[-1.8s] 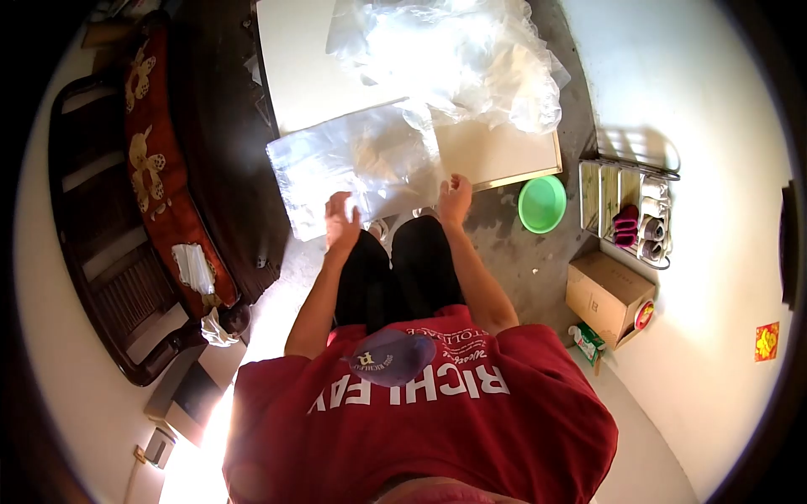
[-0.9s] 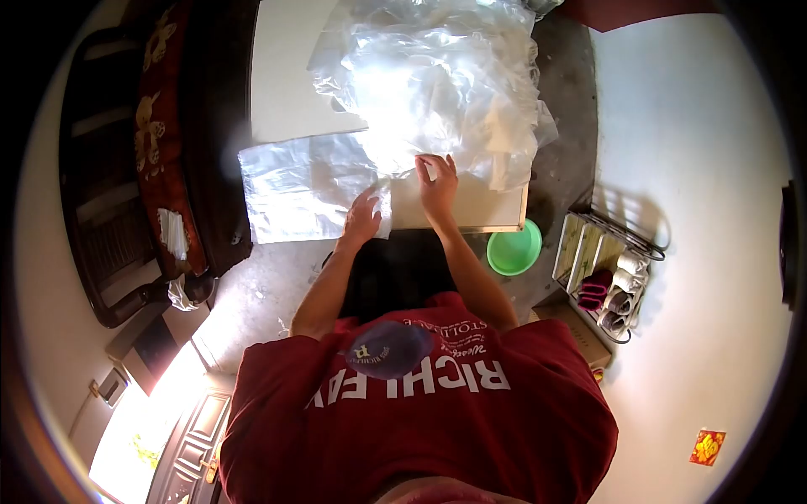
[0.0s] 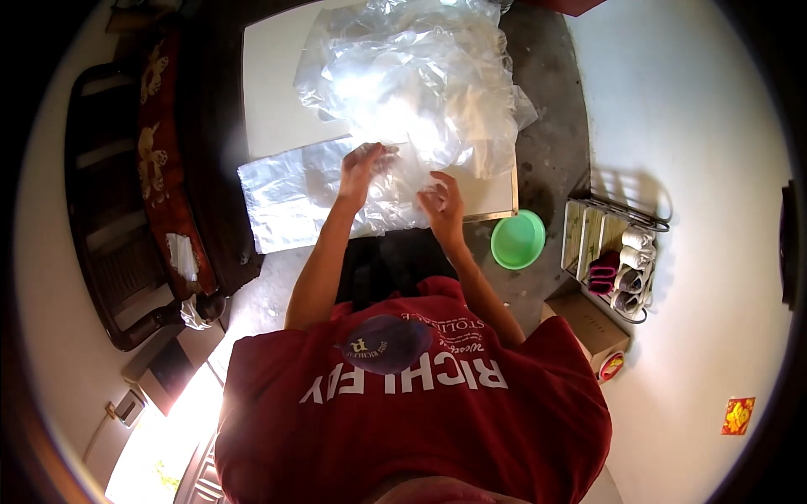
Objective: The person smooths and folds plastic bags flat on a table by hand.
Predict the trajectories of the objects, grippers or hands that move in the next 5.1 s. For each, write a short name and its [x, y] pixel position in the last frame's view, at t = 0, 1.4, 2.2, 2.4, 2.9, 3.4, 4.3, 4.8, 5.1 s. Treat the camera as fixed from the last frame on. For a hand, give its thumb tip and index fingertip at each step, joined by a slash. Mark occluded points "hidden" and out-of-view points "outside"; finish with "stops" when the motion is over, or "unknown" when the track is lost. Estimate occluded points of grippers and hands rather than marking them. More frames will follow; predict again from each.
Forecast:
single clear plastic bag: [401, 174] [290, 220] [291, 231] [295, 225] [278, 225] [275, 216] [287, 231] [301, 226] [300, 217]
left hand: [377, 145]/[386, 148] [270, 211]/[278, 205] [288, 254]/[298, 246] [284, 244]/[296, 242] [248, 245]/[258, 240] [256, 251]/[263, 247] [255, 267]/[263, 261] [269, 257]/[278, 257] [263, 239]/[268, 240]
right hand: [421, 193]/[426, 183] [301, 243]/[316, 247] [289, 262]/[303, 261] [294, 265]/[304, 260] [317, 189]/[328, 190] [297, 250]/[302, 265] [312, 253]/[316, 257] [318, 259]/[319, 253] [322, 261]/[327, 246]

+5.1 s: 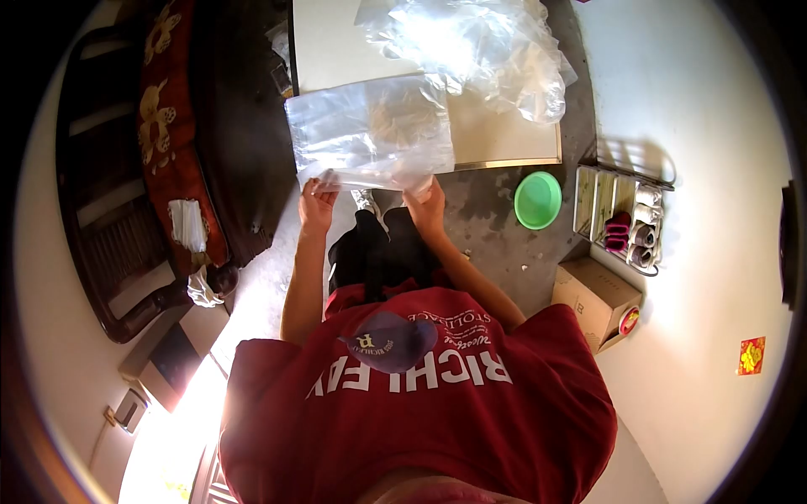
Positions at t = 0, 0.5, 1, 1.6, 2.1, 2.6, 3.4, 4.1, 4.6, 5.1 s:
single clear plastic bag: [368, 149] [361, 157] [359, 161] [367, 138] [370, 134] [371, 135] [372, 140] [370, 132] stops
left hand: [312, 180]/[318, 181] [291, 199]/[297, 191] [312, 202]/[315, 200] [317, 192]/[320, 191] [312, 189]/[314, 190] [303, 185]/[307, 188] [305, 188]/[304, 195] [355, 155]/[347, 132] [385, 143]/[379, 118] [348, 121]/[337, 100]
right hand: [403, 190]/[409, 174] [411, 178]/[411, 169] [415, 179]/[415, 183] [428, 148]/[422, 145] [435, 163]/[430, 171] [438, 169]/[432, 178] [441, 175]/[437, 187] [412, 141]/[419, 120] [395, 118]/[397, 97] [402, 112]/[403, 93]

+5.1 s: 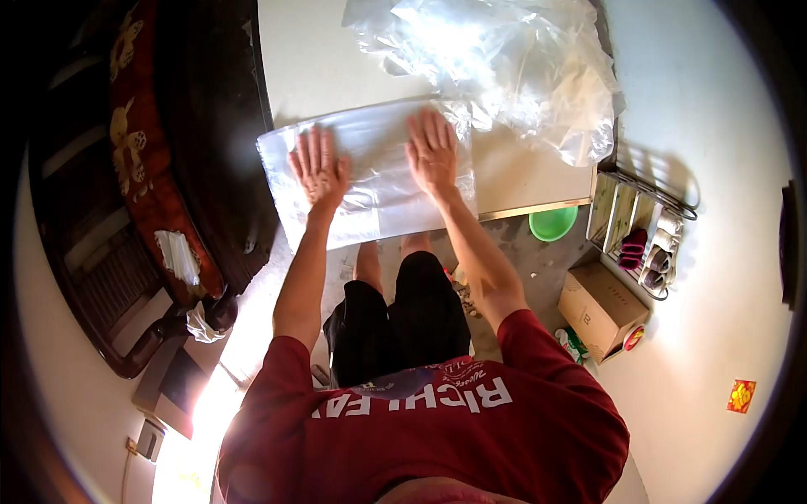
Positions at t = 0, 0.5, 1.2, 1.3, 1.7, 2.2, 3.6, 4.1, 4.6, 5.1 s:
stack of flattened clear plastic bags: [372, 170] [372, 171] [370, 166] [370, 166] [371, 169] [369, 155] [364, 134] stops
left hand: [342, 156]/[326, 130] [294, 212]/[271, 208] [295, 223]/[297, 233] [298, 226]/[300, 231] [293, 228]/[298, 231] [261, 208]/[268, 207] [345, 153]/[321, 128] [310, 147]/[283, 128] [366, 180]/[348, 153] [399, 184]/[375, 157]
right hand: [411, 142]/[412, 117] [468, 180]/[491, 162] [461, 191]/[461, 191] [459, 195]/[459, 195] [463, 194]/[463, 201] [479, 163]/[470, 172] [398, 161]/[393, 135] [413, 141]/[423, 116] [455, 152]/[471, 151] [449, 152]/[448, 160]

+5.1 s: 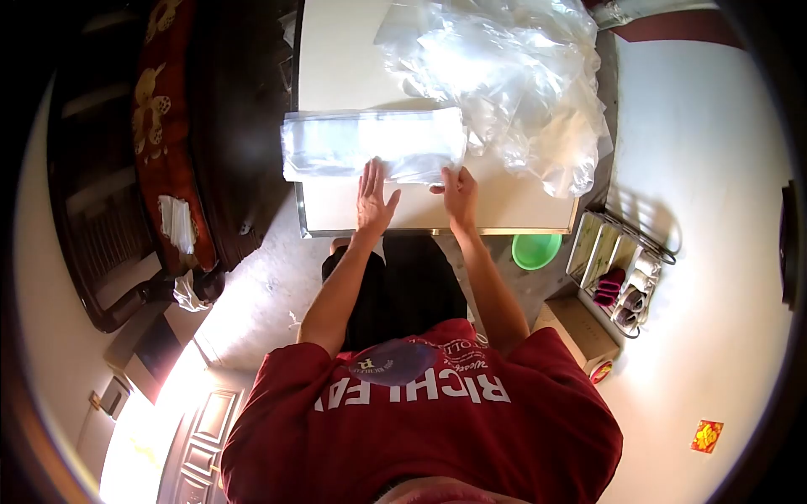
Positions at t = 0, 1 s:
stack of flattened clear plastic bags: [375, 145] [335, 148]
left hand: [397, 190]/[380, 163] [337, 191]/[343, 194]
right hand: [445, 168]/[442, 176] [350, 182]/[346, 161]

